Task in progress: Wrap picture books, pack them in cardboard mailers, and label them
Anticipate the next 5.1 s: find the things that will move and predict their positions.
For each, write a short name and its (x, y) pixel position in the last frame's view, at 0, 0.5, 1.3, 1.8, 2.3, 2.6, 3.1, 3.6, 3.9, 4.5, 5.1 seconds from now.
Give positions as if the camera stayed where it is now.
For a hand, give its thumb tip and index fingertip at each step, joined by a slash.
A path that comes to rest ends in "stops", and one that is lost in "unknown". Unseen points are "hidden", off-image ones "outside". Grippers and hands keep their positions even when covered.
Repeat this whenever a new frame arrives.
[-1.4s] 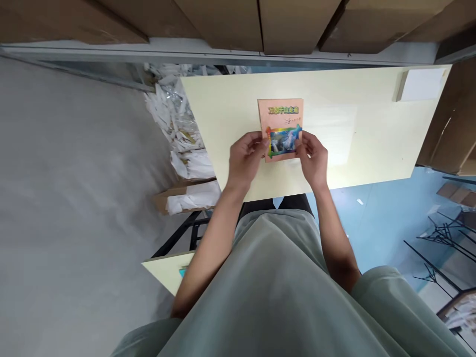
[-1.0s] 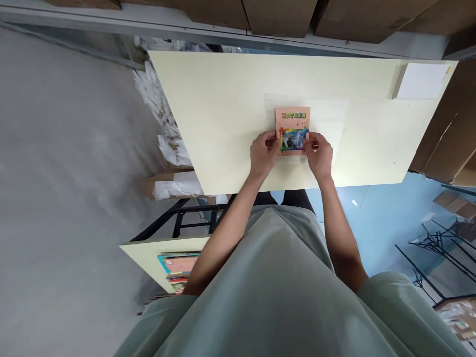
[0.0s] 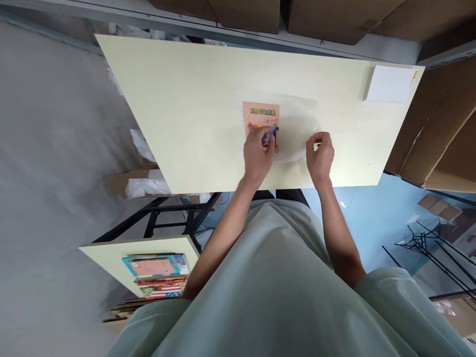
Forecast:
small pink picture book: (261, 125) (259, 121) (258, 123) (259, 127) (269, 129) (255, 116) (263, 125) (262, 130) (260, 129) (233, 118) (182, 105)
translucent wrapping sheet: (286, 129) (266, 120) (258, 121) (258, 126) (268, 128) (254, 116) (261, 126) (261, 130) (260, 129) (232, 119) (181, 105)
left hand: (274, 135)/(275, 132) (257, 127)/(259, 134) (245, 123)/(241, 129) (241, 121)/(239, 125) (249, 122)/(249, 130) (249, 129)/(249, 134) (257, 140)/(265, 142) (261, 146)/(267, 148) (263, 143)/(262, 148) (209, 121)/(215, 122) (146, 115)/(155, 122)
right hand: (311, 137)/(310, 138) (250, 147)/(255, 108) (259, 130)/(258, 107) (264, 127)/(267, 124) unknown

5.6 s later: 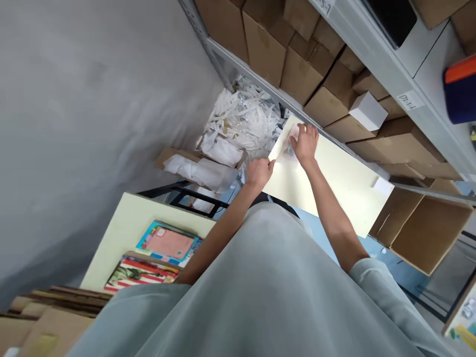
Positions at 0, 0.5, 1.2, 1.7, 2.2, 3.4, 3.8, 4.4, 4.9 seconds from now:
cardboard mailer box with white label: (48, 335) (48, 335) (48, 335) outside outside (269, 210) (326, 193) (349, 200) (349, 187)
left hand: (274, 162)/(269, 168) (239, 240)/(246, 228) outside outside outside (236, 277)/(230, 271) (305, 197)/(302, 188) (337, 182)/(341, 179) (343, 184)/(344, 182)
right hand: (293, 139)/(295, 128) (263, 215)/(262, 206) outside unknown

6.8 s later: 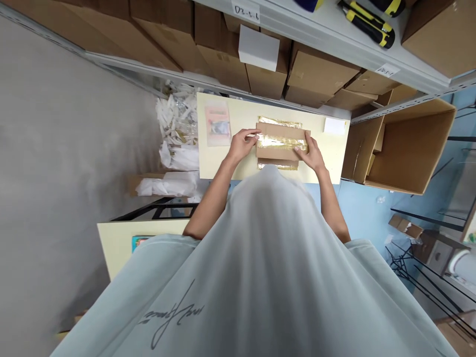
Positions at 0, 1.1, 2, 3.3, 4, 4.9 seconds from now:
orange and blue tape dispenser: (309, 4) (309, 4) (309, 4) (309, 4) hidden outside
strip of yellowish tape: (283, 142) (284, 145) (385, 149) hidden hidden hidden
right hand: (295, 145)/(304, 133) (264, 141)/(269, 147) (401, 154)/(403, 157) (226, 130)/(232, 123) (305, 149)/(305, 144) outside

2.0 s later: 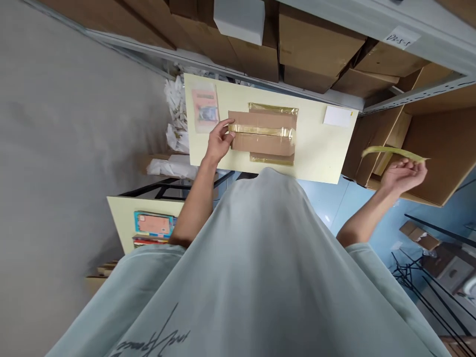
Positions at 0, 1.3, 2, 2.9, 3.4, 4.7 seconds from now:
orange and blue tape dispenser: outside outside hidden outside (214, 96) (216, 164)
right hand: (413, 160)/(414, 164) (186, 117)/(201, 109) (294, 144)/(297, 138) outside (203, 135)/(221, 120) (233, 179)/(235, 166)

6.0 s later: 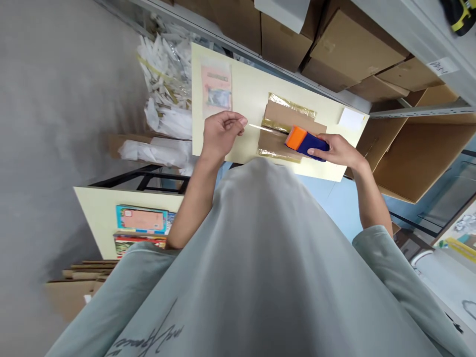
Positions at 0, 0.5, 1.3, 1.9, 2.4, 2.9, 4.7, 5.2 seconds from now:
cardboard mailer box with white label: (289, 129) (289, 129) (296, 132) (298, 134) (296, 134) (297, 136) (293, 134) (293, 137)
orange and blue tape dispenser: (307, 144) (303, 140) (300, 140) (326, 147) (345, 154) (333, 148) hidden hidden
left hand: (250, 117)/(241, 123) (251, 119)/(246, 121) (268, 128)/(263, 125) (269, 125)/(260, 124) (268, 125)/(259, 123) (267, 128)/(260, 125) (287, 132)/(266, 114) (282, 128)/(266, 118)
right hand: (305, 152)/(315, 151) (298, 148)/(310, 146) (295, 147)/(305, 144) (325, 154)/(333, 158) (342, 160)/(349, 162) (329, 153)/(328, 152) unknown

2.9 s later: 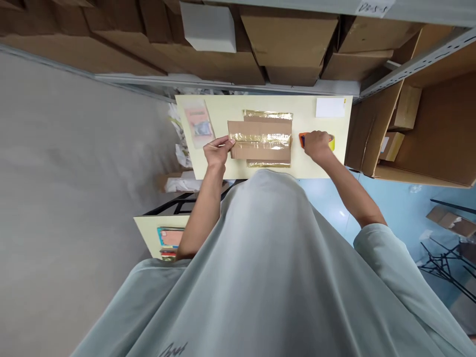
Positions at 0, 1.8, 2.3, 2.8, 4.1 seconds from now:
cardboard mailer box with white label: (262, 140) (255, 140) (256, 143) (255, 143) (245, 134)
orange and blue tape dispenser: (316, 141) hidden hidden hidden outside
left hand: (235, 140)/(230, 139) (249, 139)/(232, 128) (244, 137)/(234, 131) (241, 140)/(236, 135) (208, 124)/(219, 123)

